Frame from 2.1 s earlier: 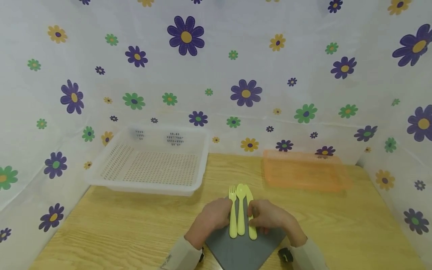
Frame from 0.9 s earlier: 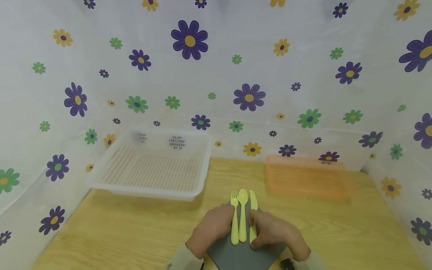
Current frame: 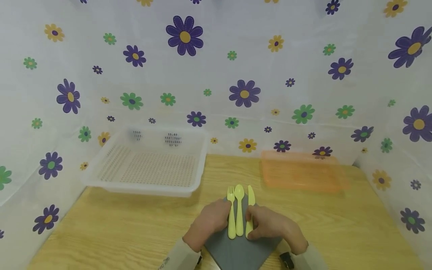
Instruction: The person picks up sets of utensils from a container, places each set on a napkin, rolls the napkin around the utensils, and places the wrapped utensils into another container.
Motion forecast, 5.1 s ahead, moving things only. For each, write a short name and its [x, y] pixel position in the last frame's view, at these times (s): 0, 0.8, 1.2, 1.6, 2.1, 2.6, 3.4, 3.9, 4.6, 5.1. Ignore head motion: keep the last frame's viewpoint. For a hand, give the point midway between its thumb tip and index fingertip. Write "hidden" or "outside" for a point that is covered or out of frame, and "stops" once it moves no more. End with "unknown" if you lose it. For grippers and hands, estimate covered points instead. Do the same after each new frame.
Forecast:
gray cloth napkin: [240, 242] [240, 242] [240, 242] [240, 242] [240, 242] [240, 242] [240, 242] [240, 241] [240, 240] [242, 230]
left hand: [220, 210] [220, 210] [220, 210] [219, 211] [220, 210] [218, 215] [214, 240] unknown
right hand: [239, 223] [239, 223] [239, 224] [239, 224] [240, 224] [241, 231] [249, 255] [247, 256] [246, 237] [253, 238]

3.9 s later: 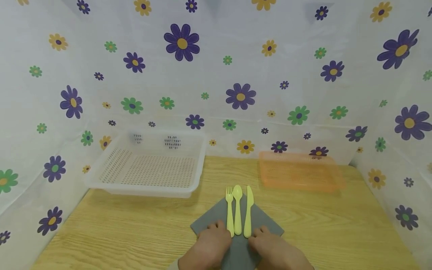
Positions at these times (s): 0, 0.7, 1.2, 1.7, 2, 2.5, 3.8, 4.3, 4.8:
gray cloth napkin: [238, 240] [238, 239] [240, 228] [239, 223] stops
yellow plastic spoon: [238, 210] [238, 210] [238, 210] [238, 210] [238, 210] [238, 210] [238, 197] stops
right hand: [245, 255] [244, 236] [250, 237] [250, 225] [247, 222] [243, 218] [246, 218] [246, 223] [245, 223]

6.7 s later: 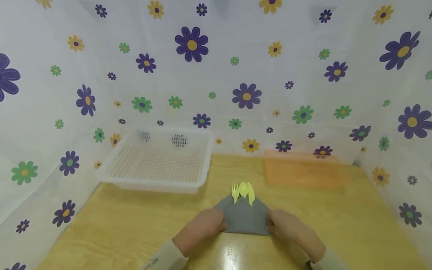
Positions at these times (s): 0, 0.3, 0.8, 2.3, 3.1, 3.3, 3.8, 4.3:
left hand: [215, 221] [213, 220] [222, 218] [241, 218] stops
right hand: [259, 222] [257, 222] [253, 222] [264, 220] [263, 215] [263, 217] [257, 211] [259, 215]

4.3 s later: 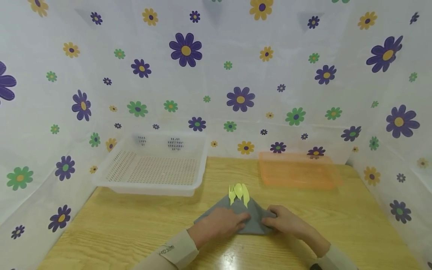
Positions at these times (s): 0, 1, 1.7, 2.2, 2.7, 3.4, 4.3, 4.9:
yellow plastic spoon: [239, 195] [239, 195] [239, 195] [239, 195] [238, 193] [237, 192] [234, 191] [231, 190]
left hand: [239, 216] [235, 218] [234, 217] [232, 216] [231, 219] [230, 217] [234, 213] [228, 211]
right hand: [254, 216] [246, 210] [240, 211] [234, 216] [237, 224] [240, 227] [238, 226] [237, 226]

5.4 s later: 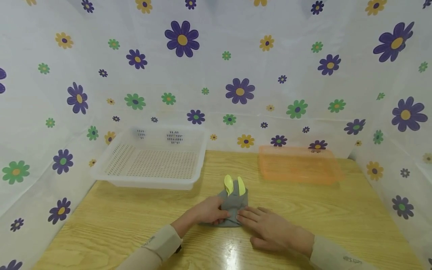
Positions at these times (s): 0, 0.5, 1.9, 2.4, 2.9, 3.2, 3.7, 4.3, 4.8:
right hand: [235, 221] [233, 221] [231, 220] [229, 221] [227, 220] stops

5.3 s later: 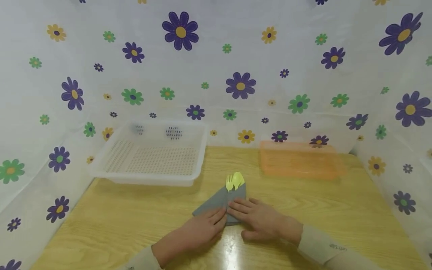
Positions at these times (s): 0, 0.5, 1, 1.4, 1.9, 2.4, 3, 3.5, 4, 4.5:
left hand: [218, 219] [219, 223] [217, 220] [212, 216] [213, 215] [215, 214] [216, 216] [220, 212] [220, 209] [222, 209]

